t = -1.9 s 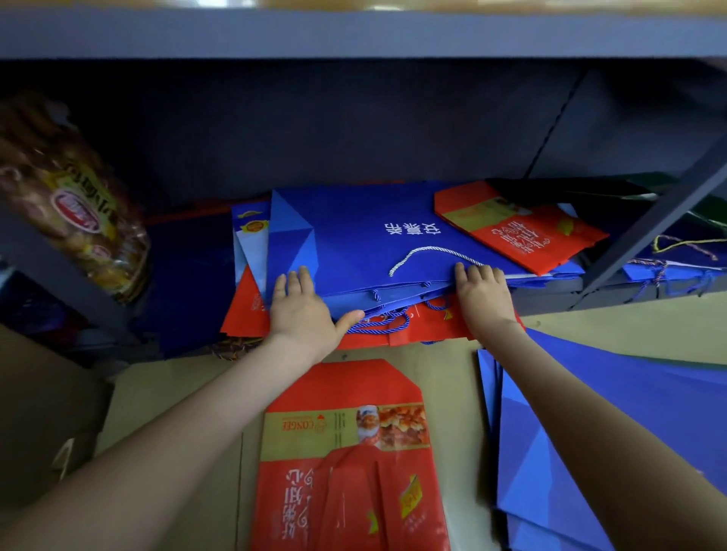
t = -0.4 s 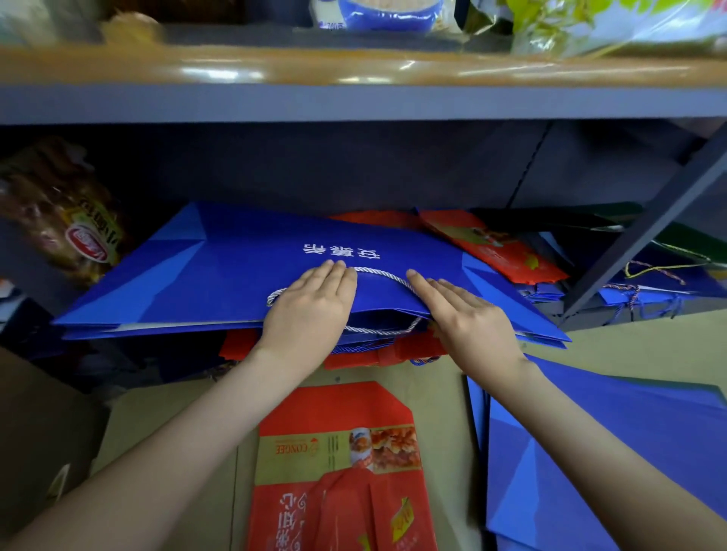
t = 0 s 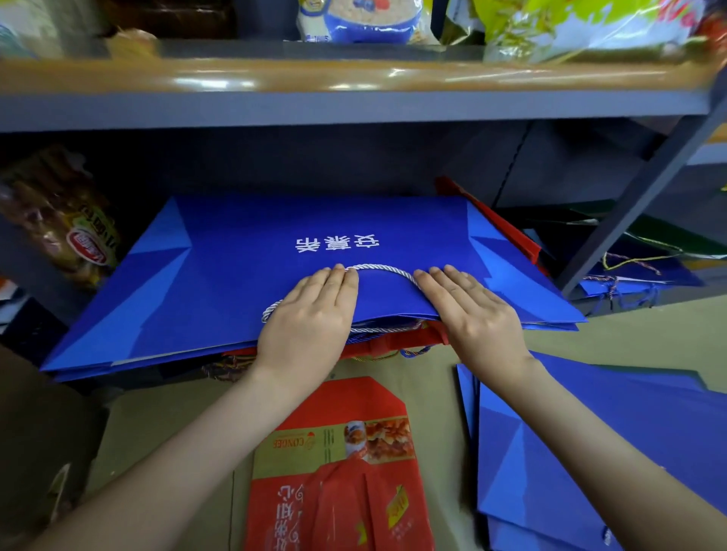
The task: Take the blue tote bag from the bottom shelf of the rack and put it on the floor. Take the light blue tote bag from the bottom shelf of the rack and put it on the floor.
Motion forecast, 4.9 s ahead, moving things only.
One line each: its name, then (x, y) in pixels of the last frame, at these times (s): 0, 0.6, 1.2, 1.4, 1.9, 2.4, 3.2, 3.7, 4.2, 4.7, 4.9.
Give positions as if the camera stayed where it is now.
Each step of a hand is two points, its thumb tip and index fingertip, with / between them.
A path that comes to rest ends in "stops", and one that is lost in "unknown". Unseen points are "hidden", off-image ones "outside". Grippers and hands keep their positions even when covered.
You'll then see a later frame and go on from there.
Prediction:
large dark blue tote bag: (324, 270) (467, 343) (504, 338) (588, 349) (667, 336) (726, 469) (631, 466) (628, 449) stops
light blue tote bag with portrait: hidden hidden hidden (331, 279) (331, 279) (331, 279) (331, 279) (331, 279) (324, 284) (339, 301) (350, 300)
left hand: (327, 301)/(339, 280) (455, 373)/(450, 368) (478, 354)/(478, 350) (535, 357)/(545, 357) (684, 371)/(692, 363) (594, 469)/(626, 442) outside/(559, 511) (462, 323)/(471, 289) (388, 326)/(367, 284) (392, 343)/(372, 331) (384, 383)/(378, 331)
right hand: (449, 295)/(426, 270) (610, 406)/(587, 374) (642, 417)/(583, 346) outside/(673, 333) outside outside outside/(637, 500) (546, 339)/(556, 296) (466, 295)/(465, 270) (411, 313)/(400, 315) (421, 321)/(407, 298)

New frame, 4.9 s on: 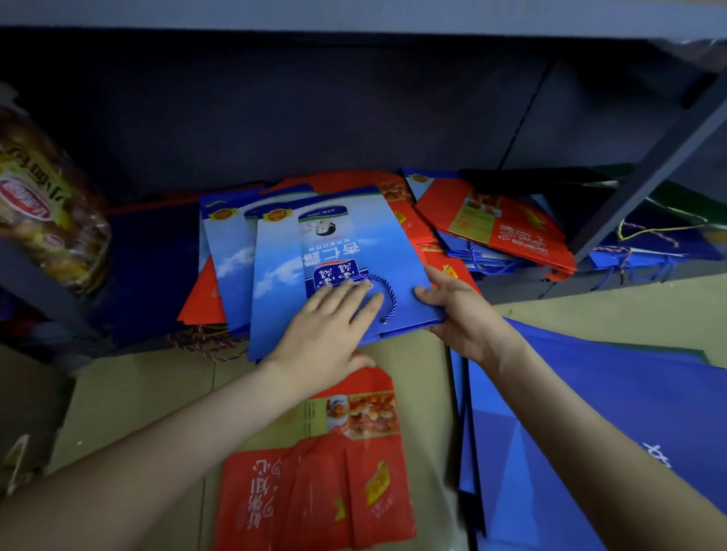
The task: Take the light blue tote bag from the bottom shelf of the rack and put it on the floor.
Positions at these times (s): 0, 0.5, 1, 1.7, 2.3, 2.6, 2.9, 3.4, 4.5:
light blue tote bag with portrait: (335, 267) (377, 292) (461, 316) (530, 414) (547, 463) (481, 455) (431, 438) (369, 438) (331, 478)
light blue tote bag with almond can: (233, 256) (233, 256) (233, 256) (233, 256) (233, 256) (233, 256) (233, 256) (233, 256) (291, 294)
red congee tote bag: (318, 460) (318, 460) (318, 460) (318, 460) (318, 460) (316, 444) (266, 439) (208, 457) (170, 498)
left hand: (365, 360)/(361, 303) (368, 357)/(392, 333) (379, 344)/(366, 291) (454, 461)/(466, 401) (496, 520)/(493, 425) (409, 498)/(411, 424) (320, 502)/(332, 426) (288, 466)/(293, 406) (309, 351)/(324, 324)
right hand: (409, 292)/(394, 266) (437, 288)/(422, 282) (518, 326)/(507, 311) (597, 442)/(583, 421) (563, 506)/(622, 436) (510, 493)/(531, 415) (460, 471)/(475, 401) (394, 451)/(407, 394) (366, 298)/(363, 298)

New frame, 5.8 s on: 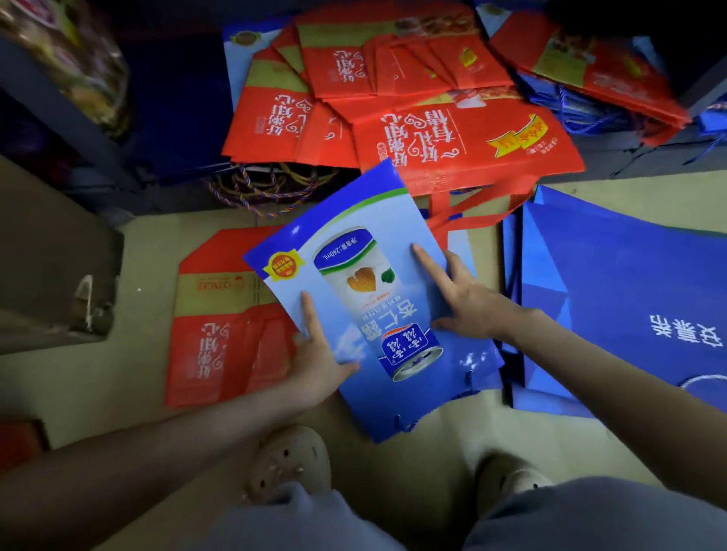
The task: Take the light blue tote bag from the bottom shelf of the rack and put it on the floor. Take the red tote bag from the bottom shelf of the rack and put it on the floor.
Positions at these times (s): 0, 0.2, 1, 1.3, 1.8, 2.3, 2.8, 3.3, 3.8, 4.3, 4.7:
light blue tote bag with almond can: (381, 301) (383, 318) (351, 287) (270, 259) (252, 275) (383, 345) (423, 310) stops
red congee tote bag: (460, 136) (460, 136) (460, 136) (460, 136) (460, 136) (460, 136) (460, 136) (460, 136) (422, 127) (379, 151) (331, 210)
left hand: (356, 361)/(308, 294) (356, 367)/(307, 301) (284, 277)/(238, 218) (175, 266)/(132, 213) (157, 300)/(97, 259) (346, 375)/(276, 324) (381, 302)/(366, 249) (370, 183)/(395, 123) (325, 164)/(351, 131) (274, 188)/(304, 164) (280, 202)/(263, 150)
right hand: (429, 322)/(419, 240) (428, 329)/(416, 257) (422, 249)/(423, 191) (370, 224)/(386, 171) (296, 265)/(295, 172) (404, 319)/(385, 264) (457, 299)/(472, 247) (513, 171)/(512, 119) (505, 180)/(493, 152) (519, 128)/(510, 111) (426, 208)/(434, 141)

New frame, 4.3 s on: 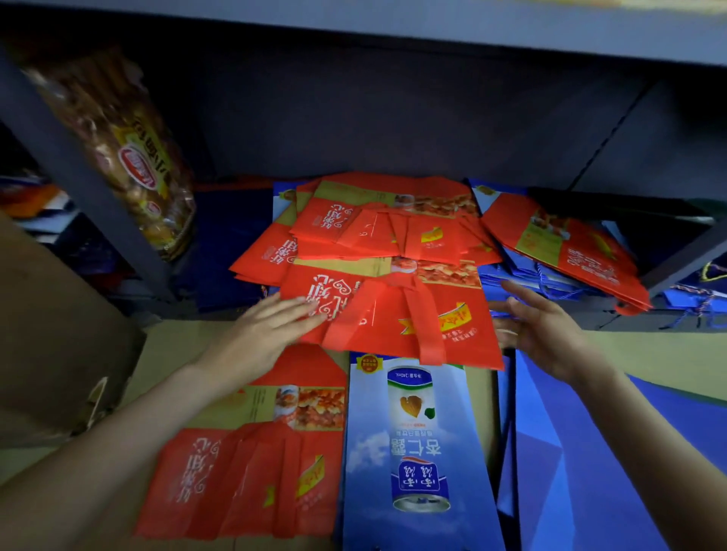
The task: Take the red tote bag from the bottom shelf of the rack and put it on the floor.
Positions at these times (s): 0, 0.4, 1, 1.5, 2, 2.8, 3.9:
red congee tote bag: (386, 301) (338, 350) (238, 424) (225, 467) (219, 462) (239, 447) (239, 447)
red congee tote bag: (386, 216) (386, 216) (386, 216) (386, 216) (386, 216) (386, 216) (357, 263)
left hand: (293, 331)/(322, 312) (297, 344)/(289, 297) (195, 454)/(152, 391) (155, 466)/(141, 405) (259, 490)/(230, 411) (307, 365)/(297, 323) (387, 363)/(381, 333)
right hand: (503, 303)/(496, 285) (422, 364)/(432, 307) (331, 457)/(316, 382) (296, 482)/(292, 420) (306, 457)/(303, 398) (353, 310)/(339, 286) (403, 301)/(411, 259)

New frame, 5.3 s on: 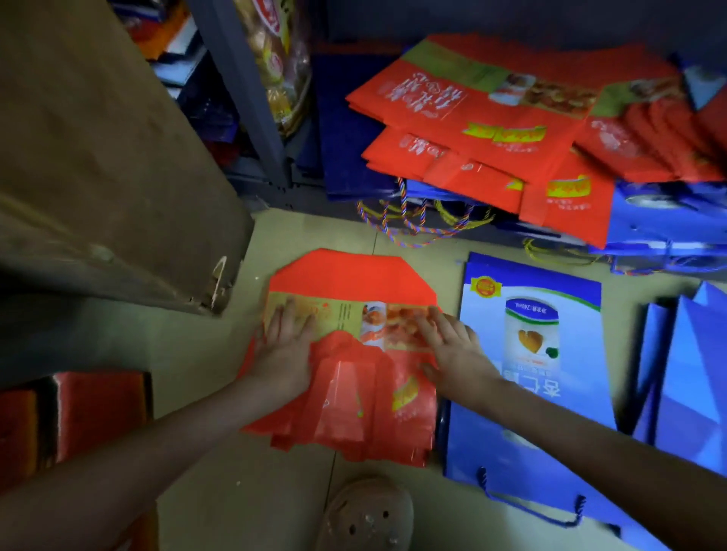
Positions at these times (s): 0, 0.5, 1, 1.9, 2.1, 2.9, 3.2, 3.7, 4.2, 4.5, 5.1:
red congee tote bag: (483, 102) (483, 102) (514, 89) (355, 364) (341, 383) (363, 357) (363, 357) hidden hidden hidden hidden
red congee tote bag: (494, 170) (494, 170) (494, 170) (494, 170) (494, 170) (494, 170) (483, 150) (319, 329) (334, 358) (338, 345) (340, 355)
left hand: (309, 353)/(311, 311) (513, 177)/(531, 112) (520, 181)/(499, 169) (317, 360)/(277, 310) (344, 421)/(301, 341) (448, 229)/(488, 169) (464, 204)/(501, 158) (323, 432)/(354, 377) (324, 471)/(347, 396) (308, 433)/(349, 390) (525, 235)/(527, 192)
right hand: (417, 358)/(416, 306) (562, 193)/(563, 143) (596, 177)/(635, 120) (415, 390)/(411, 313) (413, 390)/(420, 326) (534, 251)/(535, 189) (611, 257)/(565, 190) (427, 399)/(377, 384) (412, 432)/(399, 368) (412, 423)/(407, 347) (649, 202)/(670, 139)

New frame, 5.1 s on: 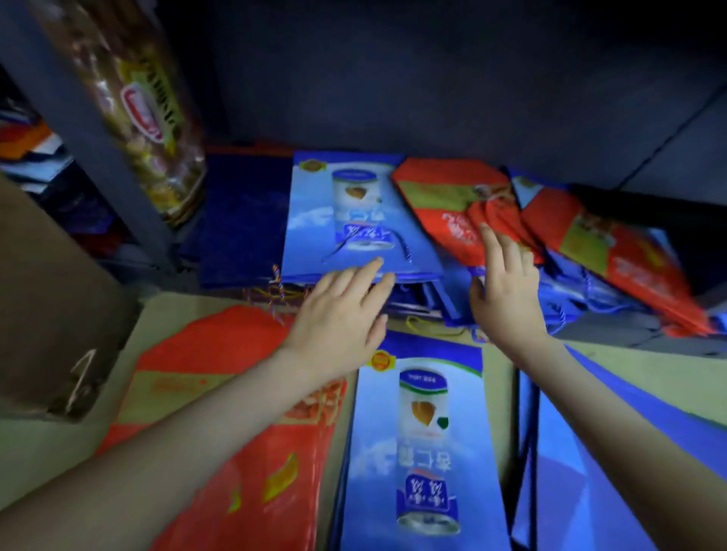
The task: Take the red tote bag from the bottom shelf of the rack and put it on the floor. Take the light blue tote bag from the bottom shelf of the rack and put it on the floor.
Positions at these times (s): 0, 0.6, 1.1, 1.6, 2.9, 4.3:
red congee tote bag: (466, 210) (399, 242) (300, 324) (232, 423) (202, 453) (202, 453)
light blue tote bag with almond can: (358, 218) (358, 218) (358, 218) (358, 218) (358, 218) (325, 364)
left hand: (380, 316)/(382, 276) (367, 259)/(338, 226) (242, 447)/(220, 361) (128, 545)/(141, 446) (337, 290)/(353, 246) (260, 471)/(238, 366)
right hand: (482, 282)/(488, 233) (417, 320)/(400, 288) (354, 381)/(361, 325) (308, 426)/(302, 412) (403, 330)/(395, 268) (378, 373)/(404, 310)

